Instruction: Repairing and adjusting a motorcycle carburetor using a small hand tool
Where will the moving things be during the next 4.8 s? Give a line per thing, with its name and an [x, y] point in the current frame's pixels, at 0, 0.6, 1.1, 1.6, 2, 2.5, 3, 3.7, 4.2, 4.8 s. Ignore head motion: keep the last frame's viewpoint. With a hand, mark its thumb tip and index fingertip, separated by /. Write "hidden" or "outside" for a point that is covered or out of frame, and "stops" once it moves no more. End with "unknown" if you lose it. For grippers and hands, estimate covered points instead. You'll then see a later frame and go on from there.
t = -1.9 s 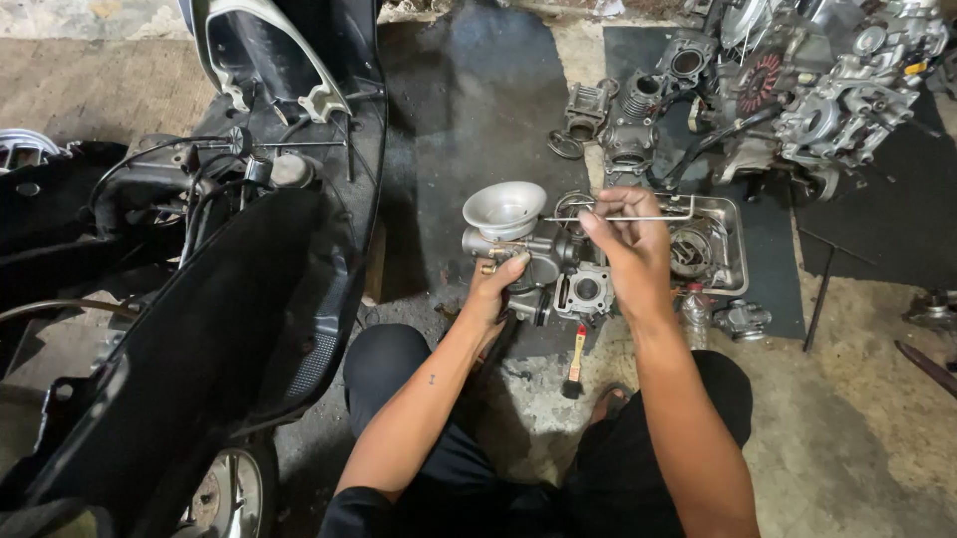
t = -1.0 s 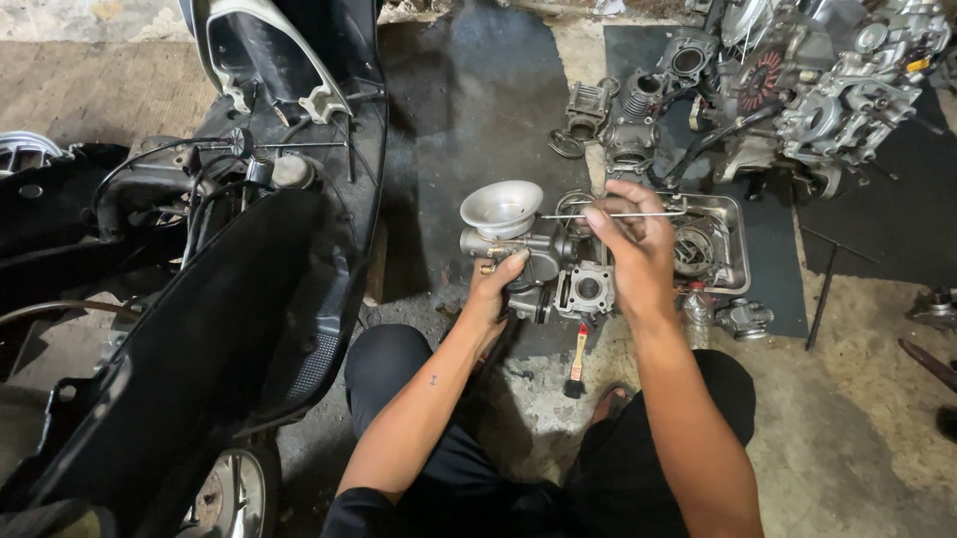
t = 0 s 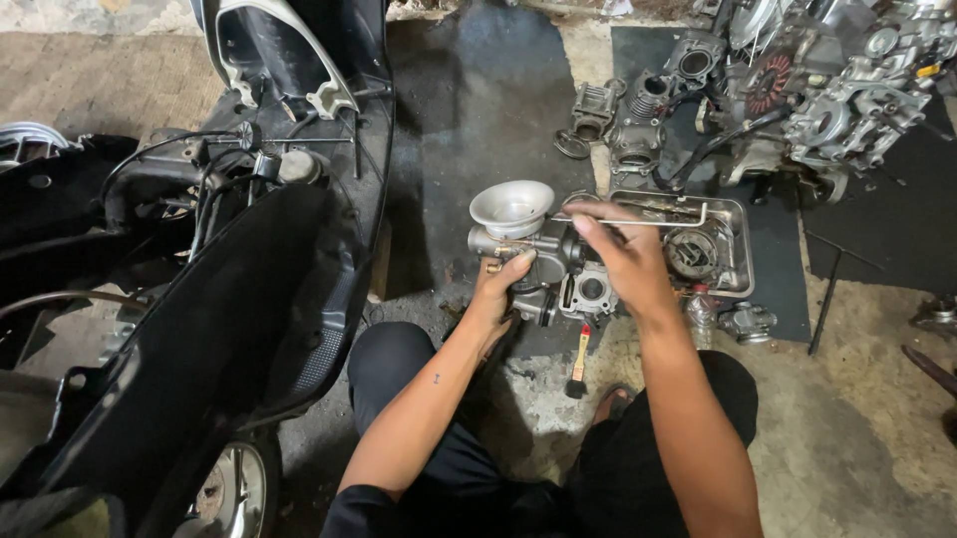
metal carburetor with flared intake: [519, 247] [498, 246] [504, 249] [502, 248] [485, 237] [473, 234] [482, 240] stops
long silver hex key: [628, 223] [463, 278] [356, 314] [359, 311] [458, 280] [602, 234] [574, 238] [578, 232] stops
grey metal float bowl: [570, 248] [551, 239] [556, 242] [555, 241] [527, 225] [497, 209] [516, 223] stops
left hand: [531, 253]/[523, 234] [502, 250]/[510, 237] [511, 276]/[510, 244] [502, 266]/[510, 238] [471, 240]/[486, 225] [451, 218]/[496, 225] [473, 224]/[505, 227] [491, 228]/[501, 231] stops
right hand: [576, 220]/[564, 208] [536, 245]/[518, 222] [322, 329]/[313, 322] [328, 319]/[320, 316] [438, 265]/[430, 259] [571, 228]/[562, 239] [539, 238]/[539, 245] [546, 229]/[564, 223] [594, 210]/[612, 184] [643, 210]/[617, 190]

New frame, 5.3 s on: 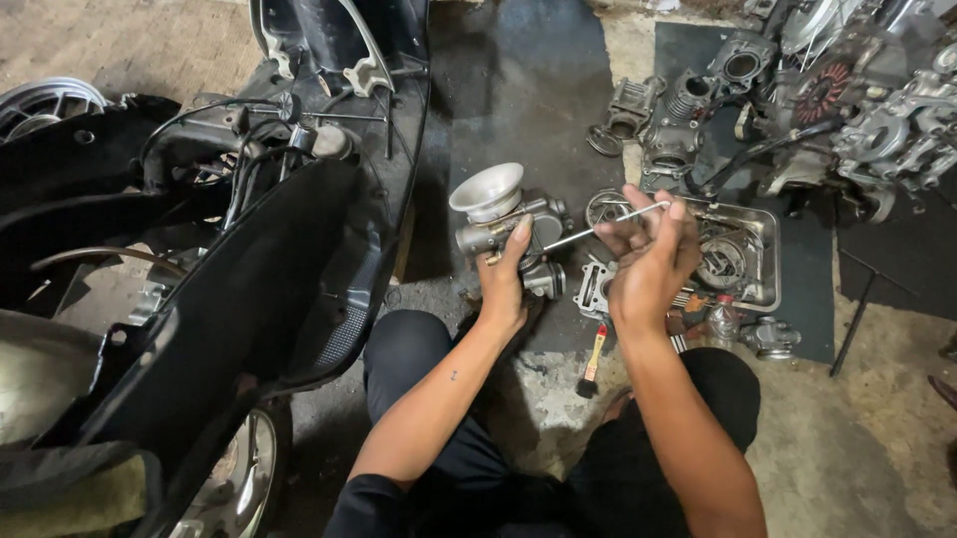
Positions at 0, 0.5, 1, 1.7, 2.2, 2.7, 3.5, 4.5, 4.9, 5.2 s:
left hand: [533, 212]/[505, 213] [518, 219]/[531, 229] [520, 213]/[538, 225] [519, 215]/[531, 224] [516, 216]/[531, 224] [511, 217]/[526, 223] [514, 212]/[530, 218] [516, 215]/[526, 219] stops
right hand: [683, 208]/[663, 195] [677, 195]/[645, 183] [626, 201]/[617, 186] [656, 194]/[656, 182] [648, 191]/[632, 182] [606, 207]/[614, 188] [595, 218]/[609, 201] [597, 219]/[617, 197] [587, 215]/[586, 210] [591, 219]/[605, 200]

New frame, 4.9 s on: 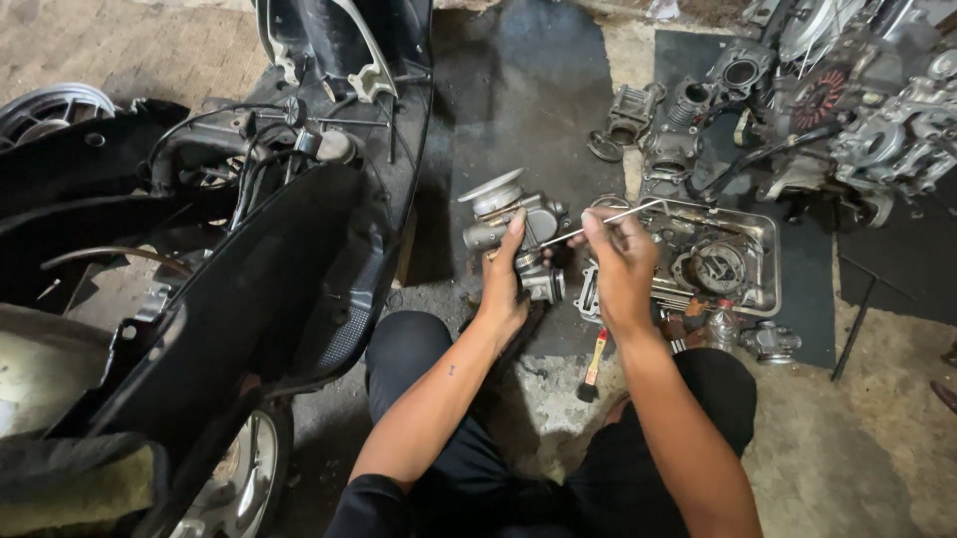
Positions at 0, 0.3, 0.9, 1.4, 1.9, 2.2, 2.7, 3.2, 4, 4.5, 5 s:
long silver hex key: [601, 223] [599, 224] [599, 228] [596, 228] [599, 225] [602, 228] [603, 226] [612, 223] [373, 248] [364, 243] [359, 261]
right hand: [588, 217]/[587, 211] [591, 220]/[605, 202] [584, 222]/[586, 209] [584, 225]/[582, 216] [585, 223]/[591, 203] [587, 226]/[595, 201] [549, 241]/[561, 231] [561, 238]/[574, 226] [355, 305]/[356, 291] [360, 291]/[352, 283] [355, 291]/[348, 283]

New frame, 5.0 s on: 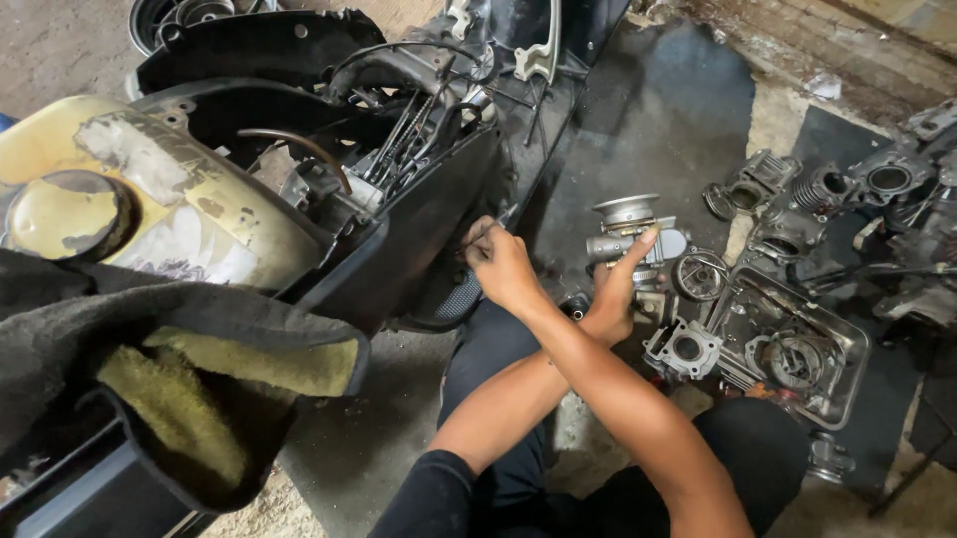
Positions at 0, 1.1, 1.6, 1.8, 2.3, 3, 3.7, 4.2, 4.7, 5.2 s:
metal carburetor with flared intake: [636, 248] [638, 253] [653, 253] [635, 253] [635, 237] [650, 247] stops
long silver hex key: [487, 229] [503, 226] [613, 179] [664, 172] [718, 285] [717, 306] [726, 304] [726, 299] [733, 301] [735, 311]
grey metal float bowl: [671, 242] [671, 245] [677, 247] [675, 245] [669, 237] [698, 258] [699, 257] [699, 254] [704, 263] [705, 270]
left hand: [652, 237]/[637, 245] [657, 236]/[649, 248] [643, 231]/[639, 244] [639, 228]/[639, 244] [647, 222]/[653, 241] [642, 218]/[643, 238] [644, 225]/[635, 228] [639, 215]/[636, 221] [651, 230]/[638, 222] [633, 231]/[624, 224]
right hand: [472, 254]/[468, 245] [476, 251]/[474, 241] [580, 185]/[567, 177] [618, 189]/[607, 175] [696, 240]/[698, 221] [673, 258]/[697, 234] [682, 252]/[694, 228] [676, 251]/[702, 226] [671, 272]/[697, 235] [670, 275]/[714, 233]

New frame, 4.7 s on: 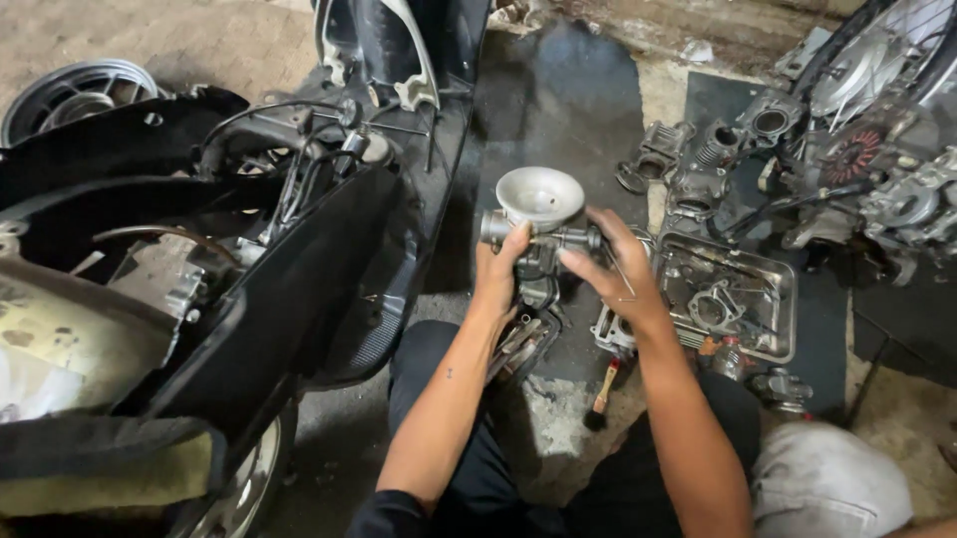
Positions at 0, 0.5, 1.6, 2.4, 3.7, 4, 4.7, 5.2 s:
metal carburetor with flared intake: [538, 235] [535, 234] [534, 234] [539, 232] [538, 226] [530, 231] [529, 239] [477, 215]
long silver hex key: [618, 269] [615, 280] [617, 278] [612, 272] [684, 257] hidden hidden hidden
grey metal float bowl: [585, 239] [588, 245] [587, 236] [587, 233] [620, 220] [622, 210] hidden hidden
left hand: [528, 222]/[521, 215] [518, 225]/[513, 219] [512, 219]/[516, 216] [546, 220]/[523, 210] [524, 207]/[522, 207] [492, 206]/[541, 211] [473, 206]/[546, 218] [427, 198]/[485, 191]
right hand: [554, 257]/[570, 215] [545, 262]/[578, 211] [550, 256]/[575, 210] [551, 237]/[575, 201] [643, 208]/[626, 185] [664, 195]/[627, 189] [530, 219]/[537, 232] [533, 289]/[553, 277]

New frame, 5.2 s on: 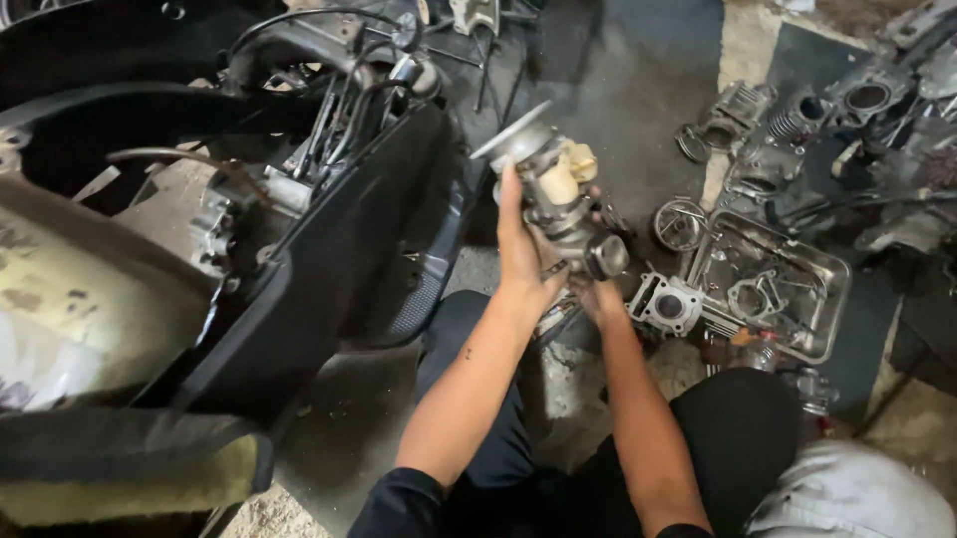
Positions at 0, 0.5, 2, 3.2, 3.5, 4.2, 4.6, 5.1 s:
metal carburetor with flared intake: [550, 190] [563, 199] [554, 198] [532, 199] [510, 211] [513, 215] [510, 212] [488, 233]
grey and yellow cloth: [120, 474] [120, 474] [120, 474] [120, 474] [120, 474] outside [569, 156] [665, 206]
left hand: [501, 162]/[561, 162] [515, 164]/[570, 169] [509, 161]/[565, 173] [478, 169]/[540, 174] [468, 189]/[523, 181] [470, 183]/[511, 167] [472, 196]/[507, 184] [436, 216]/[493, 193]
right hand: [573, 272]/[593, 261] [548, 294]/[550, 302] [550, 295]/[552, 290] [543, 288]/[551, 287] [678, 158]/[670, 148] outside [600, 284]/[585, 209] [684, 212]/[700, 172]

